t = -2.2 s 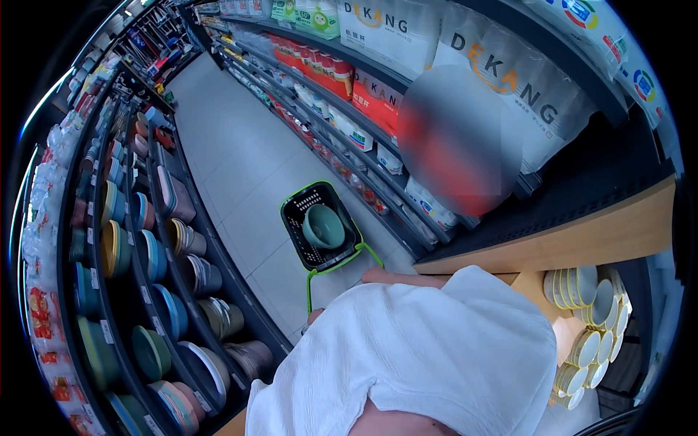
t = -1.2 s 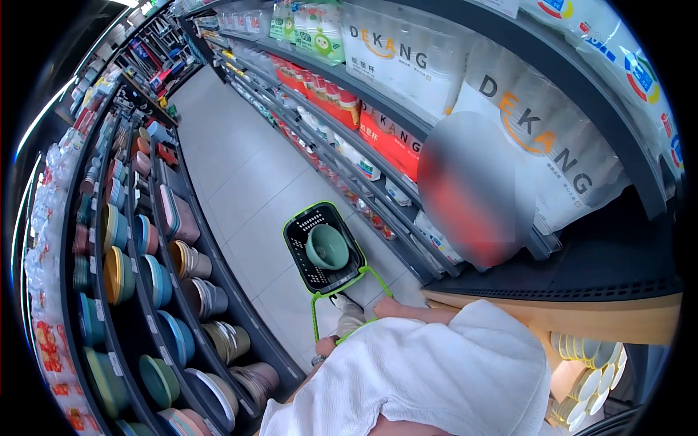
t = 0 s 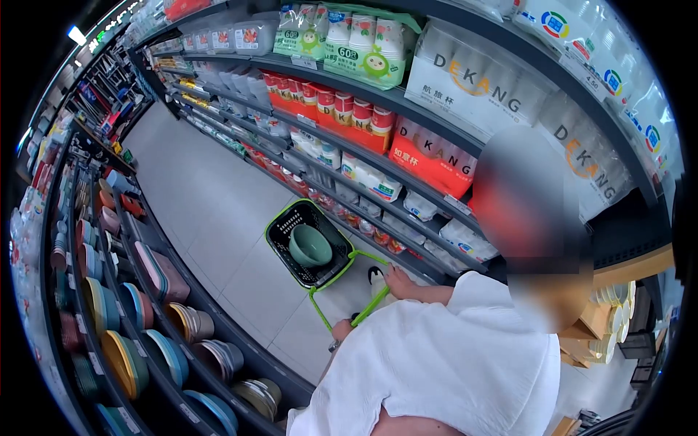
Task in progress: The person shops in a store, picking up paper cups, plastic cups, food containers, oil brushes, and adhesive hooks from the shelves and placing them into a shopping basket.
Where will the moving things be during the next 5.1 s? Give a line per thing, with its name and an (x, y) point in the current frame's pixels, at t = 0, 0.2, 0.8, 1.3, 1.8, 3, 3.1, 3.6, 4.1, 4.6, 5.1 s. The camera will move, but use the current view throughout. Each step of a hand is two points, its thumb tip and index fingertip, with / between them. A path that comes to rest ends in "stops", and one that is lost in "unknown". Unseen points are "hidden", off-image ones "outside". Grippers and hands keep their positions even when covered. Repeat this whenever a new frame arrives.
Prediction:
black shopping basket with green handle: (310, 245) (305, 238) (301, 220) (300, 213) (294, 216) (301, 222) stops
red pack of paper cups: (356, 121) (356, 121) (356, 121) (356, 121) (356, 121) (351, 118) (352, 119) (338, 125) (326, 130) (310, 198) (300, 208)
left hand: (355, 324)/(352, 322) (353, 321)/(351, 319) (336, 278)/(333, 276) (314, 260)/(308, 256) (286, 236)/(285, 241) (316, 105)/(305, 89) (322, 100)/(310, 84) (320, 110)/(315, 97) (294, 119)/(285, 107) (272, 196)/(273, 205) (262, 231)/(267, 233)
right hand: (392, 282)/(389, 277) (385, 272)/(383, 267) (368, 222)/(365, 218) (355, 219)/(351, 214) (335, 225)/(333, 211) (362, 126)/(381, 118) (362, 124)/(380, 120) (363, 137)/(382, 120) (364, 132)/(375, 107) (332, 170)/(337, 171) (320, 182)/(326, 183)

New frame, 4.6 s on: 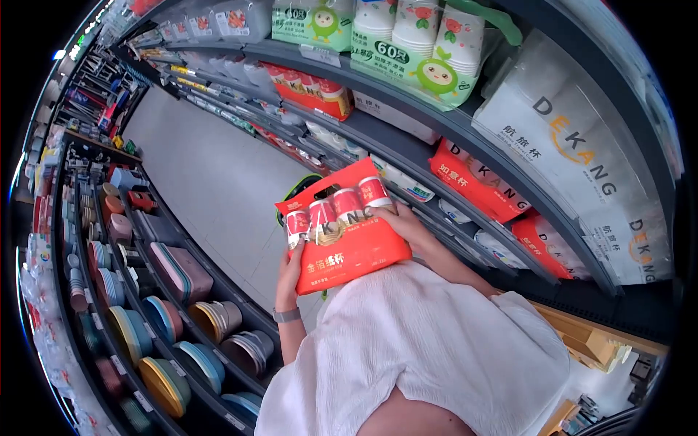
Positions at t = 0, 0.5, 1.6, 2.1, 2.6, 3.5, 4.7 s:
red pack of paper cups: (342, 228) (330, 240) (304, 218) (299, 229) (297, 239) (323, 191) (302, 189)
left hand: (299, 241)/(300, 242) (292, 277)/(297, 270) (259, 267)/(273, 255) (260, 277)/(267, 262) (273, 289)/(274, 274) (346, 255)/(323, 220) (346, 256)/(355, 230)
right hand: (372, 211)/(375, 201) (357, 225)/(361, 215) (357, 195)/(351, 190) (352, 208)/(344, 203) (346, 229)/(337, 202) (372, 169)/(332, 170) (387, 147)/(339, 148)

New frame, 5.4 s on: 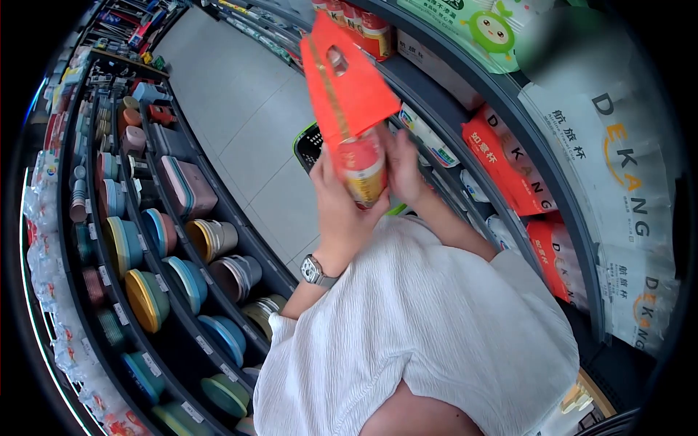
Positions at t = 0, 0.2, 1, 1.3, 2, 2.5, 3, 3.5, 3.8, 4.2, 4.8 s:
red pack of paper cups: (350, 114) (338, 156) (328, 178) (328, 175) (336, 161) (342, 149) (347, 151) stops
left hand: (383, 194)/(334, 149) (368, 185)/(331, 164) (295, 183)/(300, 185) (295, 161)/(302, 170) (320, 134)/(316, 141) (326, 138)/(325, 134) (342, 201)/(342, 200) (365, 219)/(362, 218) (380, 249)/(377, 248) (422, 218)/(419, 215) (624, 309)/(648, 298)
right hand: (395, 129)/(365, 108) (356, 158)/(346, 139) (371, 166)/(370, 172) (356, 174)/(355, 183) (350, 166)/(348, 175) (342, 168)/(345, 168) (359, 198)/(359, 201) (390, 197)/(389, 198) (437, 240)/(437, 239) (498, 256)/(494, 253) (617, 376)/(620, 379)

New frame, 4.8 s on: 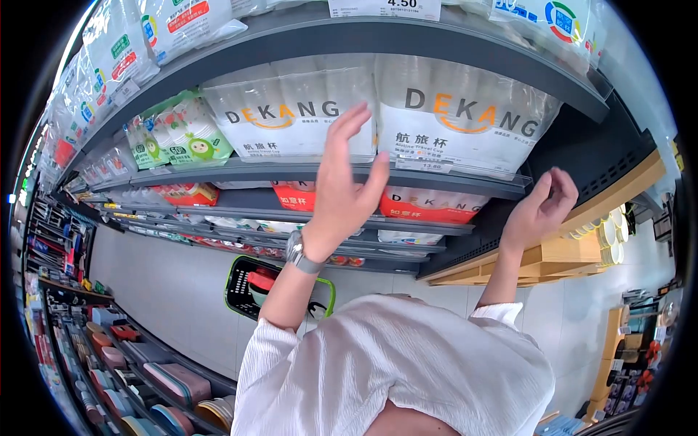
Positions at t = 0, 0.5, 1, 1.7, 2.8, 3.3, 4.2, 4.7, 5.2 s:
white DEKANG pack of plastic cups: (464, 118) (468, 120) (478, 127) (472, 172) (283, 310) (263, 286) (259, 279) (255, 276) (252, 262)
left hand: (379, 153)/(367, 115) (448, 116)/(405, 75) (452, 140)/(374, 72) (406, 184)/(392, 135) (261, 356)/(261, 348) (247, 347)/(233, 332) (257, 340)/(237, 327) (259, 337)/(236, 325) (280, 315)/(243, 300)
right hand: (544, 173)/(554, 169) (541, 113)/(557, 107) (550, 127)/(559, 119) (542, 191)/(576, 177) (302, 287)/(295, 278) (314, 271)/(304, 258) (308, 257)/(299, 252) (305, 265)/(294, 246) (276, 304)/(259, 272)

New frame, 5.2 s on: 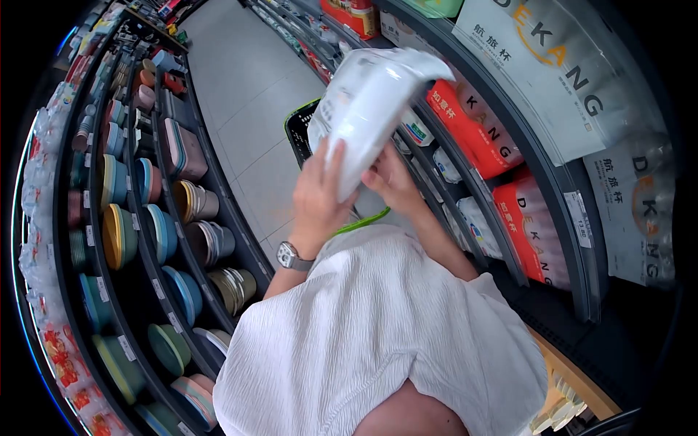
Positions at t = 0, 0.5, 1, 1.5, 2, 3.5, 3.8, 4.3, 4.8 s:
black shopping basket with green handle: (306, 133) (306, 133) (306, 133) (306, 133) (306, 133) (274, 86) (261, 68) (272, 69) (268, 74)
white DEKANG pack of plastic cups: (369, 114) (362, 126) (350, 123) (331, 184) (321, 152) (315, 138) stops
left hand: (351, 186)/(338, 140) (370, 214)/(380, 179) (330, 168)/(305, 138) (301, 173)/(306, 175) (298, 155)/(306, 160) (289, 167)/(285, 178) (287, 165)/(281, 182) (314, 201)/(309, 214) (328, 203)/(325, 198)
right hand: (361, 173)/(373, 130) (408, 151)/(385, 135) (412, 141)/(368, 127) (362, 180)/(377, 183) (333, 142)/(342, 142) (336, 148)/(346, 155) (333, 160)/(353, 156) (342, 172)/(357, 163) (358, 172)/(374, 164)

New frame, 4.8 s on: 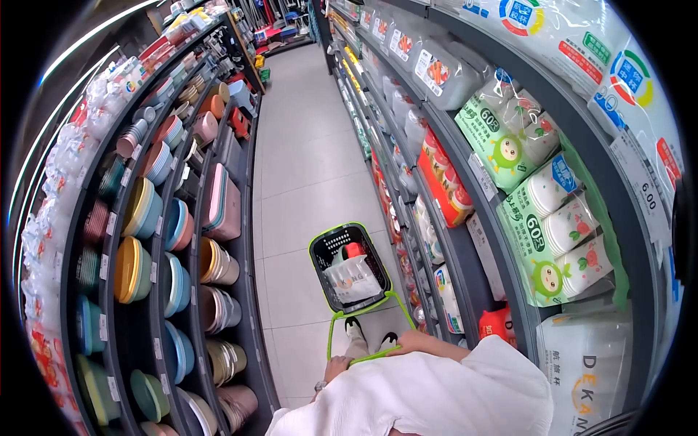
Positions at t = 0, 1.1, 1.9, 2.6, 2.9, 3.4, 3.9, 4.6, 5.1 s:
black shopping basket with green handle: (350, 268) (310, 210) (289, 195) (310, 153) (318, 150) (322, 152) (313, 145) (287, 128) (294, 126)
left hand: (352, 368)/(351, 360) (304, 301)/(301, 297) (289, 282)/(283, 273) (316, 241)/(313, 231) (319, 235)/(316, 230) (313, 233)/(309, 233) (304, 220)/(302, 219) (265, 187)/(264, 184) (267, 186)/(268, 183)
right hand: (391, 358)/(406, 348) (330, 298)/(347, 296) (315, 280)/(331, 278) (342, 221)/(352, 219) (352, 223)/(358, 219) (356, 217)/(359, 218) (350, 211)/(352, 213) (299, 188)/(304, 187) (302, 187)/(306, 187)

